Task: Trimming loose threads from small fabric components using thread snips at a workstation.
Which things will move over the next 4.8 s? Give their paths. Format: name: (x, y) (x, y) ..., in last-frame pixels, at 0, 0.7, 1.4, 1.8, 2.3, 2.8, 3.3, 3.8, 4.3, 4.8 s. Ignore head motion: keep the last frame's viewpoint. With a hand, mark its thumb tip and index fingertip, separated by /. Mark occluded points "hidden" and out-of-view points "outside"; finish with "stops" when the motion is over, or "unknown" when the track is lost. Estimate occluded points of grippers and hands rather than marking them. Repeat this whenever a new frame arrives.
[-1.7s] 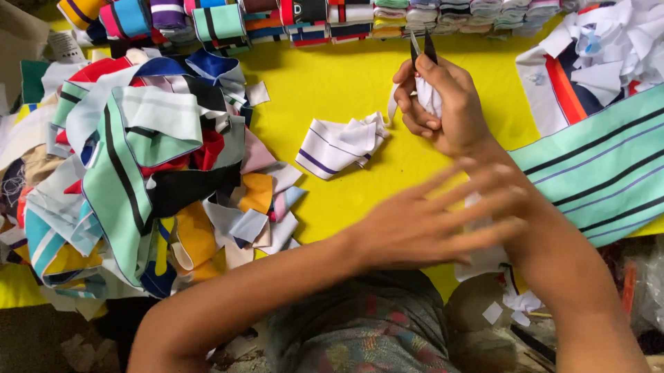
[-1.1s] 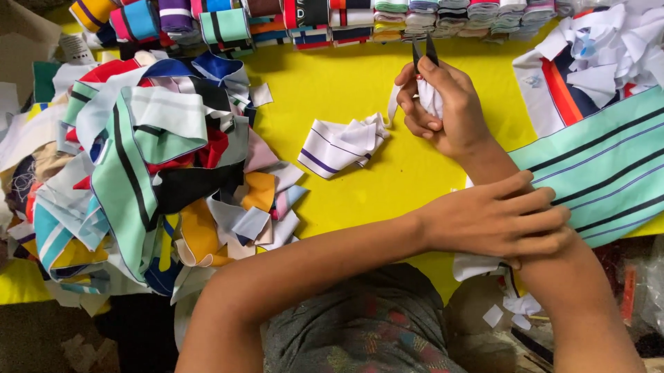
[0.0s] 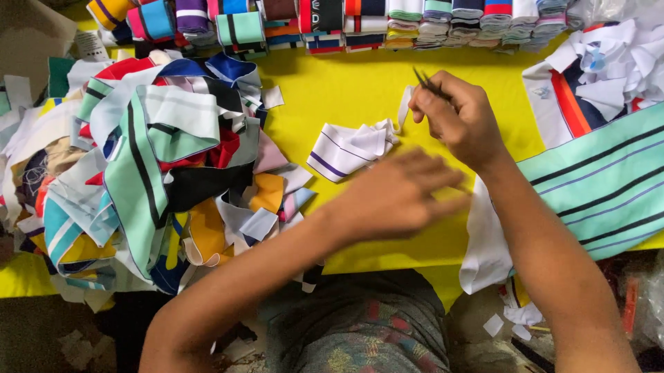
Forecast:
black thread snips: (431, 86) (398, 125) (412, 103) (415, 106) (398, 132) (395, 133) (398, 129) (396, 132) stops
white fabric piece with purple stripes: (349, 149) (359, 148) (362, 142) (371, 149) (364, 145) (364, 145) (364, 145) (367, 147) stops
bunch of white fabric trimmings: (409, 106) (414, 133) (426, 118) (430, 120) (427, 132) (434, 135) stops
left hand: (449, 202)/(464, 195) (358, 132)/(364, 137) (353, 126)/(369, 104) (364, 142)/(383, 131) (362, 139)/(377, 121) (361, 136)/(378, 117) (361, 140)/(378, 116) (363, 143)/(383, 121) (367, 144)/(389, 121) (368, 146)/(388, 124)
right hand: (421, 93)/(418, 109) (387, 144)/(383, 136) (394, 125)/(393, 113) (398, 126)/(397, 119) (410, 133)/(391, 133) (406, 136)/(397, 133) (409, 131)/(399, 130) (406, 135)/(397, 132) stops

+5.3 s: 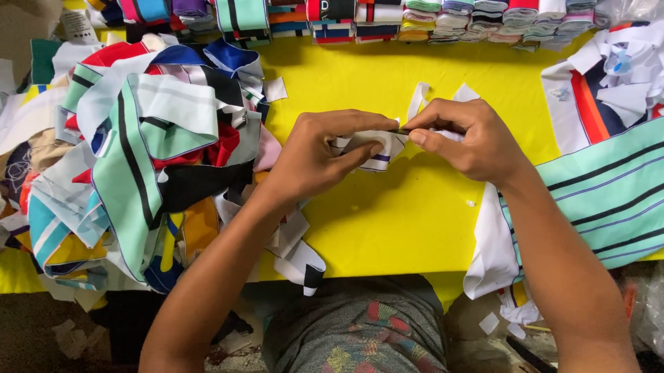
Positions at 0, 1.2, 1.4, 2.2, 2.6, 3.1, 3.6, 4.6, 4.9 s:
bunch of white fabric trimmings: (447, 135) (444, 137) (443, 136) (441, 138) (440, 137) (439, 137) (437, 135) (448, 133) (432, 133)
left hand: (375, 146)/(396, 122) (376, 148)/(396, 125) (377, 147)/(397, 124) (378, 148)/(398, 125) (378, 149)/(399, 124) (377, 148)/(400, 122) (377, 148)/(401, 122) (370, 135)/(391, 116) (375, 138)/(383, 115)
right hand: (414, 133)/(406, 135) (411, 137)/(404, 139) (411, 137)/(406, 138) (407, 138)/(402, 140) (407, 138)/(402, 140) (407, 138)/(402, 141) (405, 139)/(401, 138) (420, 133)/(410, 127) (399, 141)/(395, 94)

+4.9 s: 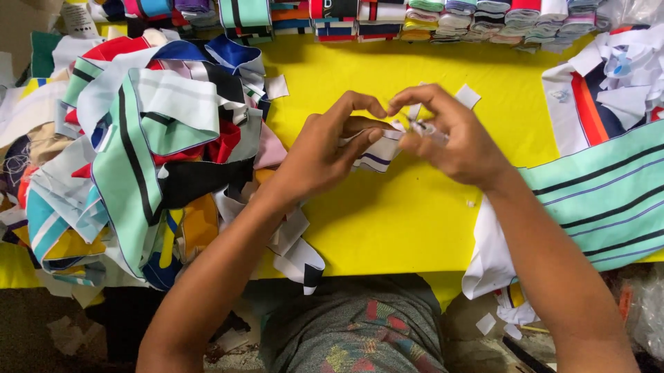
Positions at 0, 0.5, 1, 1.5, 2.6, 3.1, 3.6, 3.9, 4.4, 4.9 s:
black thread snips: (415, 126) (415, 134) (421, 126) (424, 125) (401, 132) stops
left hand: (377, 136)/(386, 113) (370, 129)/(358, 123) (356, 120)/(361, 101) (366, 139)/(385, 128) (374, 137)/(389, 111) (378, 144)/(392, 117) stops
right hand: (401, 140)/(397, 93) (401, 144)/(403, 135) (407, 141)/(409, 138) (407, 139)/(409, 138) (415, 141)/(405, 135) (412, 133)/(403, 132) stops

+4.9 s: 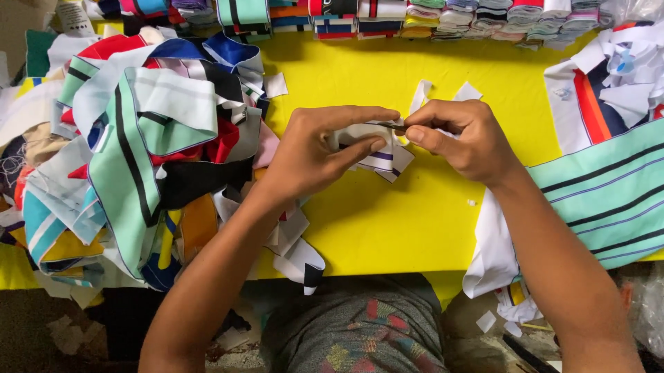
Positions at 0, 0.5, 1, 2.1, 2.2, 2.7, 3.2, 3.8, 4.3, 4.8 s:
left hand: (380, 144)/(395, 114) (383, 146)/(400, 117) (386, 148)/(402, 118) (385, 147)/(400, 118) (386, 148)/(401, 119) (388, 149)/(403, 118) (387, 149)/(402, 116) (388, 148)/(403, 117) (379, 133)/(395, 103) (364, 125)/(377, 120)
right hand: (412, 130)/(403, 134) (410, 129)/(402, 135) (404, 133)/(397, 137) (399, 133)/(395, 139) (400, 132)/(396, 138) (399, 135)/(398, 142) (397, 131)/(399, 142) (395, 133)/(398, 143) (405, 128)/(403, 137) (411, 128)/(405, 134)

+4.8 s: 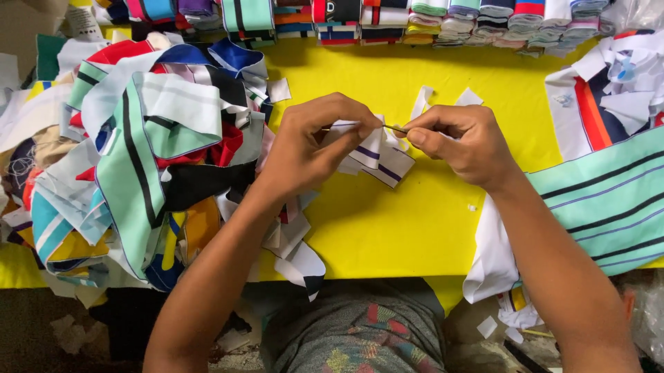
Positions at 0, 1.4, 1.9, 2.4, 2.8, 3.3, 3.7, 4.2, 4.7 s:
black thread snips: (400, 130) (397, 135) (395, 137) (395, 135) (392, 137) (393, 136) (392, 139) (396, 137) (391, 140)
left hand: (365, 130)/(378, 125) (370, 146)/(382, 125) (374, 151)/(389, 131) (372, 148)/(386, 129) (374, 148)/(389, 129) (373, 147)/(388, 128) (376, 151)/(390, 131) (376, 151)/(391, 130) (382, 154)/(397, 134)
right hand: (412, 134)/(406, 139) (410, 136)/(402, 140) (406, 137)/(400, 141) (407, 138)/(402, 143) (404, 139)/(399, 143) (404, 139)/(402, 142) (402, 140)/(398, 145) (408, 141)/(404, 143) (402, 143)/(397, 147)

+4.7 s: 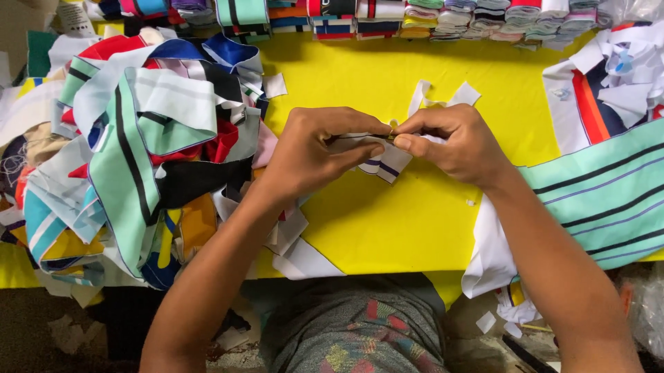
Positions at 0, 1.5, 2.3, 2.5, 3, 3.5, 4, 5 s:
black thread snips: (388, 136) (390, 140) (389, 140) (389, 141) (389, 141) (394, 140) (413, 120) (443, 108)
bunch of white fabric trimmings: (434, 138) (434, 140) (434, 140) (433, 141) (433, 140) (440, 139) (435, 134) (454, 122)
left hand: (380, 149)/(395, 129) (385, 155)/(400, 131) (385, 154)/(400, 130) (385, 155)/(401, 133) (386, 155)/(402, 131) (377, 140)/(398, 125) (368, 131)/(379, 78) (352, 130)/(347, 133)
right hand: (399, 138)/(394, 142) (400, 142)/(396, 145) (403, 142)/(397, 144) (402, 143)/(398, 144) (401, 143)/(396, 145) (405, 143)/(399, 143) (398, 143)/(396, 121) (424, 133)/(424, 125)

